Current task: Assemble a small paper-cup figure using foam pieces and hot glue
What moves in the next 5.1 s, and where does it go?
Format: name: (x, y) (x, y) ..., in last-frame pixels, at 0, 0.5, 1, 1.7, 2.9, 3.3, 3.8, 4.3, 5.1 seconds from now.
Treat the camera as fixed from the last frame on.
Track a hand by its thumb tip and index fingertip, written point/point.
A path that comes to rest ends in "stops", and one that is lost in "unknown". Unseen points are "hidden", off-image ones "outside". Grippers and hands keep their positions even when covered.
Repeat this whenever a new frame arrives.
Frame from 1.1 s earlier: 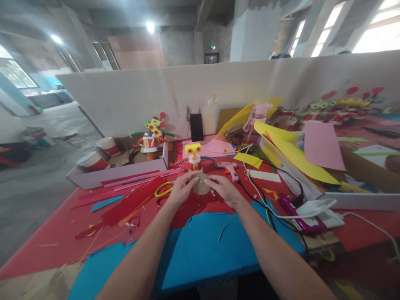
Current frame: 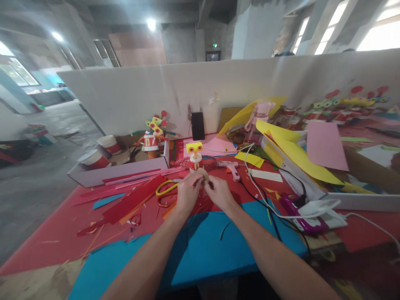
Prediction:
left hand: (202, 179)/(206, 179) (203, 182)/(205, 185) (201, 178)/(204, 180) (201, 178)/(205, 178) (199, 178)/(201, 179) (193, 173)/(194, 173) (196, 175)/(199, 173) (201, 178)/(205, 177) (202, 179)/(203, 183)
right hand: (206, 183)/(205, 187) (208, 187)/(206, 190) (206, 182)/(203, 185) (206, 183)/(205, 188) (205, 178)/(205, 188) (206, 177)/(207, 187) (207, 175)/(205, 178) (204, 180)/(202, 181) (204, 180)/(204, 187)

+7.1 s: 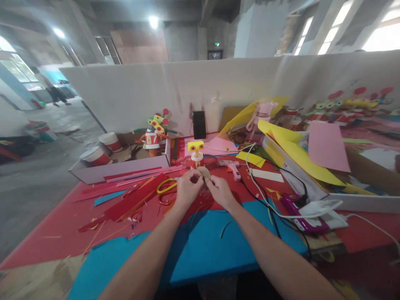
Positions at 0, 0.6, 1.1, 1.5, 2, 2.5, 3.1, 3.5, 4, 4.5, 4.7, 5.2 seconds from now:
right hand: (206, 179)/(206, 187) (206, 179)/(207, 187) (206, 183)/(208, 189) (207, 177)/(205, 183) (206, 177)/(204, 178) (207, 182)/(201, 181) (207, 184)/(203, 184) (208, 182)/(202, 177) (207, 182)/(202, 181) (207, 179)/(207, 185) stops

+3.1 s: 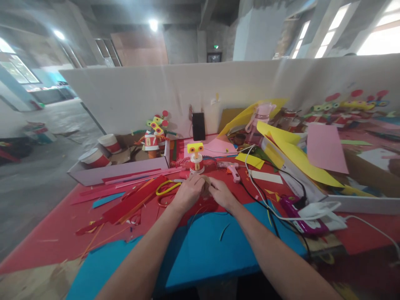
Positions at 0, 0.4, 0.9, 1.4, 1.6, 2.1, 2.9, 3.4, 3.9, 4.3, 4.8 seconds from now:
left hand: (204, 184)/(204, 189) (203, 180)/(206, 181) (202, 179)/(204, 184) (201, 180)/(204, 183) (200, 177)/(203, 177) (203, 179)/(206, 181) (201, 179)/(203, 180) (197, 174)/(200, 173) (203, 179)/(206, 178) (204, 183)/(205, 185) (201, 179)/(204, 179)

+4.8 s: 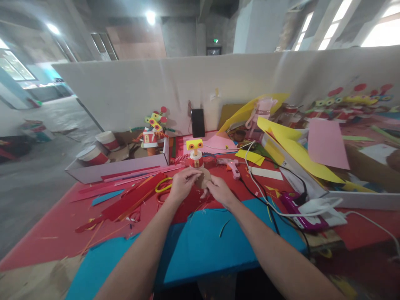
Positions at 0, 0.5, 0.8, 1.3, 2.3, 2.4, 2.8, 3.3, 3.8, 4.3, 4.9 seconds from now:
left hand: (200, 175)/(203, 175) (202, 178)/(203, 182) (197, 174)/(199, 175) (198, 173)/(199, 174) (203, 179)/(207, 180) (203, 180)/(207, 181) (204, 182)/(204, 185) (203, 178)/(207, 178) (202, 180)/(203, 185) (200, 175)/(203, 174) (200, 178)/(203, 181)

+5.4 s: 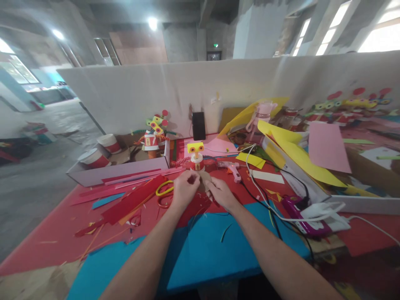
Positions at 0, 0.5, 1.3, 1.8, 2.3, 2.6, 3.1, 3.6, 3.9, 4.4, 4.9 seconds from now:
left hand: (197, 179)/(199, 180) (197, 178)/(203, 177) (203, 183)/(207, 185) (204, 185)/(206, 186) (202, 178)/(205, 180) (203, 181)/(206, 182) (203, 181)/(206, 184) (204, 179)/(209, 176) (207, 178)/(207, 179) (207, 179)/(205, 183) (205, 180)/(210, 179)
right hand: (205, 181)/(204, 186) (207, 181)/(205, 184) (207, 185)/(206, 188) (210, 188)/(205, 189) (206, 184)/(205, 186) stops

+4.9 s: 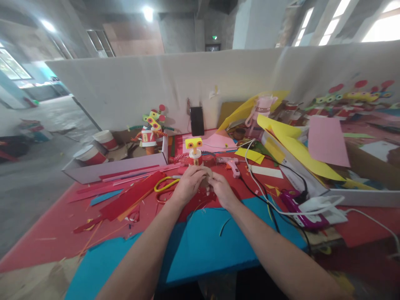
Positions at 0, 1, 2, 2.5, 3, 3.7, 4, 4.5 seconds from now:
left hand: (203, 176)/(209, 175) (198, 174)/(202, 174) (199, 178)/(202, 181) (200, 177)/(200, 178) (196, 171)/(195, 173) (200, 177)/(204, 177) (200, 177)/(203, 181) (197, 177)/(199, 180)
right hand: (204, 178)/(204, 180) (205, 175)/(206, 182) (206, 177)/(210, 186) (204, 177)/(204, 186) (205, 176)/(207, 184) (207, 176)/(204, 182) (206, 177)/(207, 185) (204, 176)/(208, 185)

